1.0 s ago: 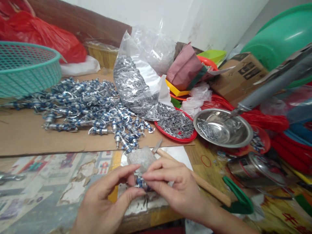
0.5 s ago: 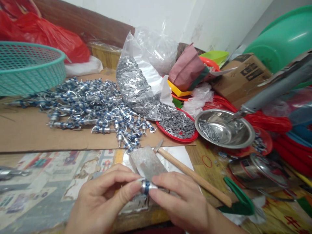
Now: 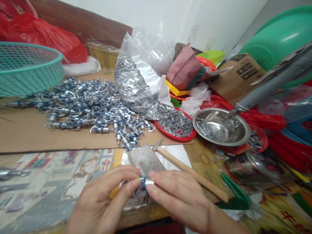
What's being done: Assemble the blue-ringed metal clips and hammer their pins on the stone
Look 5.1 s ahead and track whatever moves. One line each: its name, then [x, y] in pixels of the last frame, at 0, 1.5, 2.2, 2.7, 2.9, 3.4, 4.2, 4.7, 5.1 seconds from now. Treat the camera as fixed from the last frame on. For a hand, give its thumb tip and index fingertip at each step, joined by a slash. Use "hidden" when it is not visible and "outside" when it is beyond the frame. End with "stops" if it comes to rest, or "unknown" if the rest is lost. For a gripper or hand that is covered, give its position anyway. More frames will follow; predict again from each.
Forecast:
wooden-handled hammer: [189, 172] [189, 172] [189, 172] [189, 172] [189, 172] [189, 172] [185, 187] [188, 169] [189, 179]
small flat metal link plate: hidden hidden [177, 127] hidden hidden hidden hidden [148, 176] [148, 176]
left hand: [137, 185]/[143, 181] [145, 189]/[139, 152] [143, 187]/[135, 151] [143, 186]/[136, 150] [143, 186]/[136, 150] [143, 187]/[135, 151] [145, 186]/[135, 151] stops
right hand: [160, 198]/[148, 190] [176, 130]/[175, 125] [174, 127]/[174, 124] [148, 182]/[135, 186] [150, 177]/[145, 183] [149, 168]/[140, 168] [197, 198]/[174, 180] [186, 175]/[180, 157] [165, 169]/[165, 151]

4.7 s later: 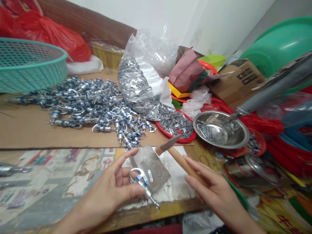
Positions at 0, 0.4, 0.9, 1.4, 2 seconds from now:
wooden-handled hammer: [189, 170] [190, 179] [168, 158] [168, 158] [189, 174]
small flat metal link plate: [150, 175] [150, 175] [163, 166] [155, 171] [144, 177]
left hand: [147, 186]/[136, 151] [147, 184]/[136, 153] [147, 186]/[136, 154] [147, 186]/[140, 155] [147, 188]/[137, 172]
right hand: [187, 176]/[181, 158] [167, 170]/[166, 152] [167, 168]/[160, 170] [150, 182]/[142, 186] [183, 175]/[180, 168]

